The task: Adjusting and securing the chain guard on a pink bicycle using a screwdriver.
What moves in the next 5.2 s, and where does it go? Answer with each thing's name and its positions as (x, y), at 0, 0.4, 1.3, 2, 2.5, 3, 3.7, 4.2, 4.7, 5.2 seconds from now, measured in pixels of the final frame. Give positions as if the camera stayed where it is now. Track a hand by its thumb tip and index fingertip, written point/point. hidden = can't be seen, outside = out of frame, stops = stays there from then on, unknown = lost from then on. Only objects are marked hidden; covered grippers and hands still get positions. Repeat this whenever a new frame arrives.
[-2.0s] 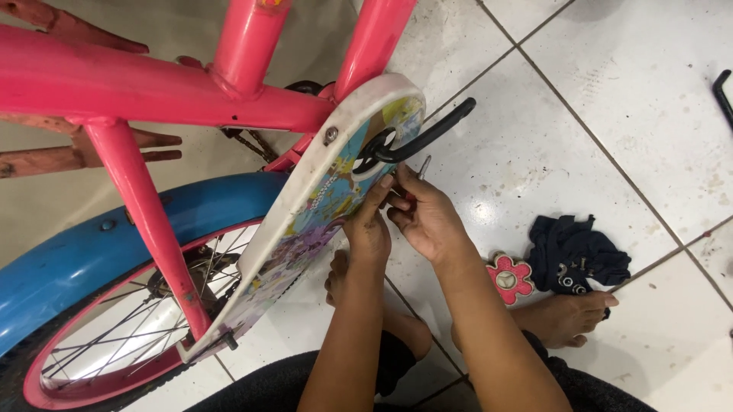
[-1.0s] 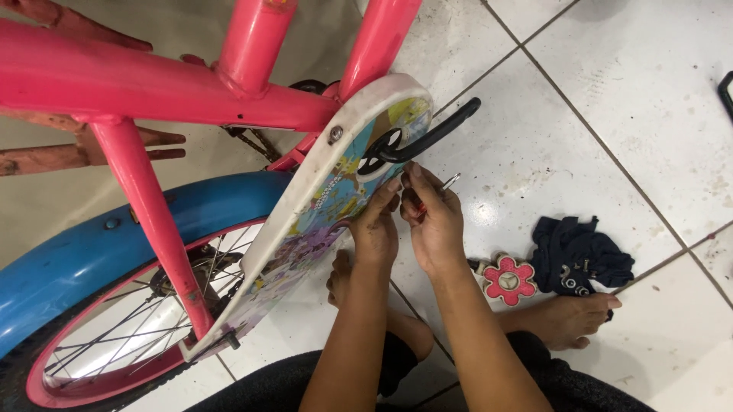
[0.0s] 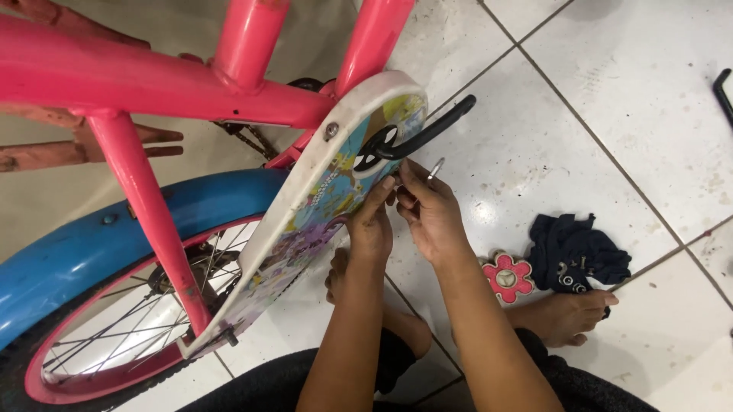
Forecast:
red-handled screwdriver: (429, 176) (421, 172) (416, 192) (406, 187) (414, 179) (400, 190) (446, 178) (423, 178) (428, 178) (435, 173)
left hand: (388, 174)/(398, 168) (390, 168)/(398, 158) (390, 168)/(401, 153) (382, 180)/(394, 178) (380, 184)/(393, 194) (379, 181)/(391, 202) (399, 198)/(393, 183) (368, 205)/(369, 208) (366, 201)/(364, 201) (367, 191)/(362, 189)
right hand: (402, 166)/(394, 165) (402, 163)/(392, 163) (416, 156)/(396, 169) (399, 157)/(390, 171) (401, 161)/(393, 172) (408, 153)/(394, 168) (423, 166)/(423, 167) (407, 156)/(402, 167) (415, 157)/(406, 172) (416, 159)/(404, 166)

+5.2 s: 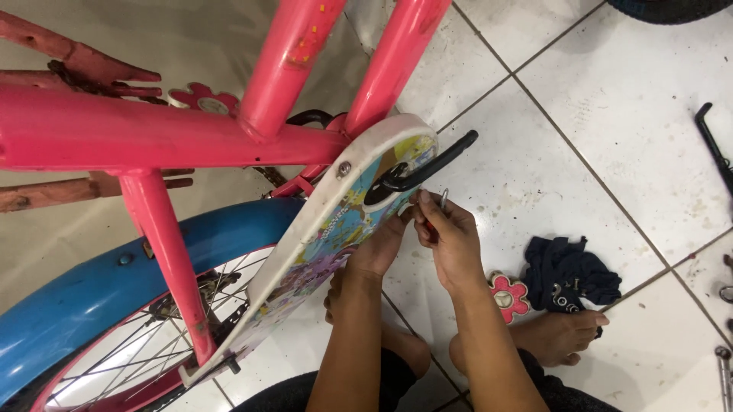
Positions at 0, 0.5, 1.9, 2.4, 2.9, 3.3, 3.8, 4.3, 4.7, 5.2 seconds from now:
red-handled screwdriver: (441, 206) (437, 211) (442, 219) (441, 215) (442, 214) (440, 209) (450, 212) (485, 226) (538, 235) (633, 291)
left hand: (371, 218)/(366, 216) (366, 215)/(360, 210) (351, 202)/(354, 191) (353, 199)/(362, 186) (354, 198)/(370, 185) (349, 197)/(370, 183) (346, 207)/(369, 189) (441, 213)/(439, 198) (503, 232)/(499, 224) (589, 287)/(599, 266)
right hand: (423, 192)/(411, 198) (420, 193)/(411, 193) (414, 208)/(412, 197) (399, 205)/(408, 195) (401, 204)/(427, 212) (399, 201)/(433, 212) (408, 196)/(445, 211) (454, 222)/(472, 229) (504, 238)/(516, 238) (626, 306)/(620, 288)

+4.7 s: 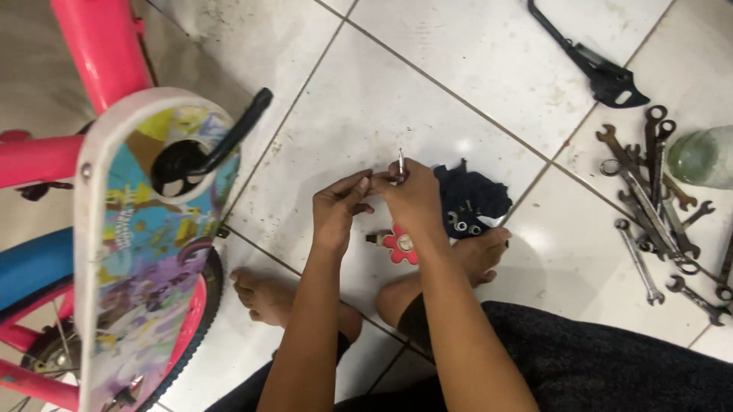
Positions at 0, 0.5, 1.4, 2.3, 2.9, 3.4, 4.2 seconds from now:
red-handled screwdriver: (401, 172) (489, 199) (487, 188) stops
left hand: (369, 180)/(369, 173) (458, 205)/(464, 183) (469, 204)/(475, 190) (479, 208)/(479, 203) (480, 216)/(483, 201) (468, 207)/(469, 196) (458, 198)/(465, 189)
right hand: (374, 185)/(387, 181) (496, 212)/(494, 197) (499, 204)/(493, 172) (524, 204)/(514, 191) (514, 217)/(515, 223) (503, 201)/(500, 195) (507, 203)/(498, 195)

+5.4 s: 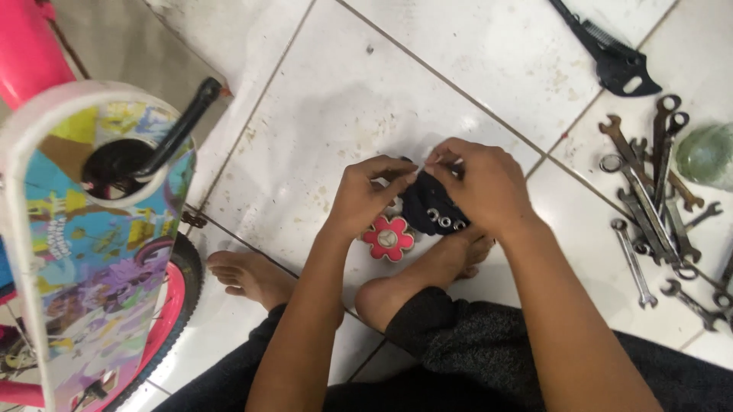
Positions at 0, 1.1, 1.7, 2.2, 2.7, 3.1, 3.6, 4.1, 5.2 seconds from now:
left hand: (411, 177)/(414, 165) (342, 138)/(348, 132) (248, 180)/(250, 167) (168, 201)/(158, 207) (213, 198)/(204, 201) (249, 193)/(239, 195) (164, 197)/(184, 185) (258, 185)/(267, 194) (337, 281)/(339, 267)
right hand: (429, 171)/(433, 165) (350, 54)/(342, 32) (252, 167)/(260, 168) (202, 175)/(211, 161) (200, 169)/(201, 169) (208, 160)/(209, 152) (199, 168)/(203, 159) (228, 182)/(241, 177) (426, 219)/(428, 201)

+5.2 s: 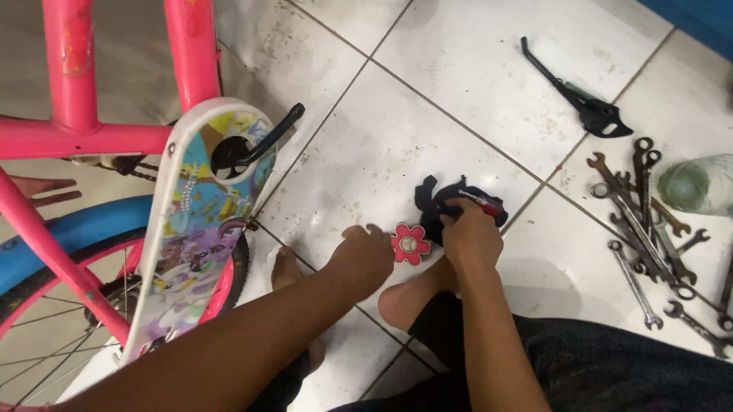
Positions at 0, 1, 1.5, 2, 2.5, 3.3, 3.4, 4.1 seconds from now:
black bicycle kickstand: (581, 102) (581, 102) (581, 102) (581, 102) (581, 102) (575, 107) (572, 108) (538, 131)
left hand: (372, 269)/(374, 259) (434, 239)/(443, 214) (410, 252)/(432, 212) (452, 235)/(449, 202) (484, 207)/(476, 187) (575, 224)/(570, 206) (579, 225)/(576, 209) (550, 198)/(564, 160)
right hand: (449, 220)/(450, 208) (449, 264)/(463, 224) (503, 261)/(485, 221) (495, 244)/(482, 204) (539, 218)/(519, 179) (624, 135)/(664, 111) (627, 131)/(664, 113) (612, 150)/(599, 152)

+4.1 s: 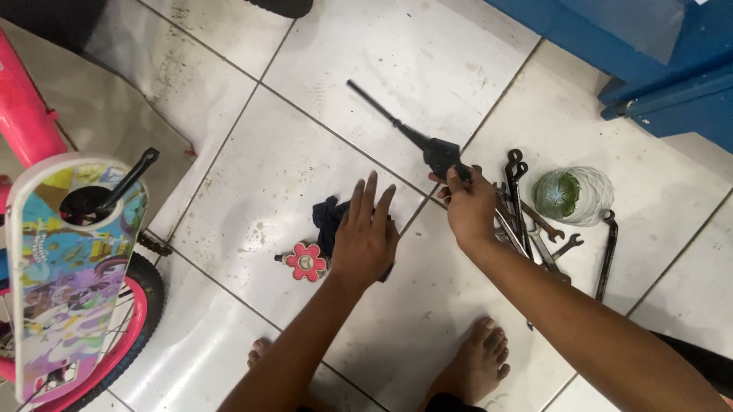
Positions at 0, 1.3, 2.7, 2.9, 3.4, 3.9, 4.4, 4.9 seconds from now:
black bicycle kickstand: (424, 143) (280, 233) (266, 249) (267, 249) (279, 242) (297, 234) (296, 231) (259, 264)
left hand: (389, 223)/(394, 189) (261, 251)/(263, 241) (236, 272)/(245, 257) (240, 270)/(249, 254) (254, 263)/(262, 254) (277, 249)/(280, 258) (280, 250)/(286, 248) (244, 293)/(248, 273)
right hand: (451, 172)/(444, 173) (286, 255)/(290, 234) (283, 256)/(285, 226) (288, 257)/(289, 225) (292, 241)/(302, 227) (303, 235)/(310, 223) (299, 236)/(307, 220) (259, 246)/(262, 244)

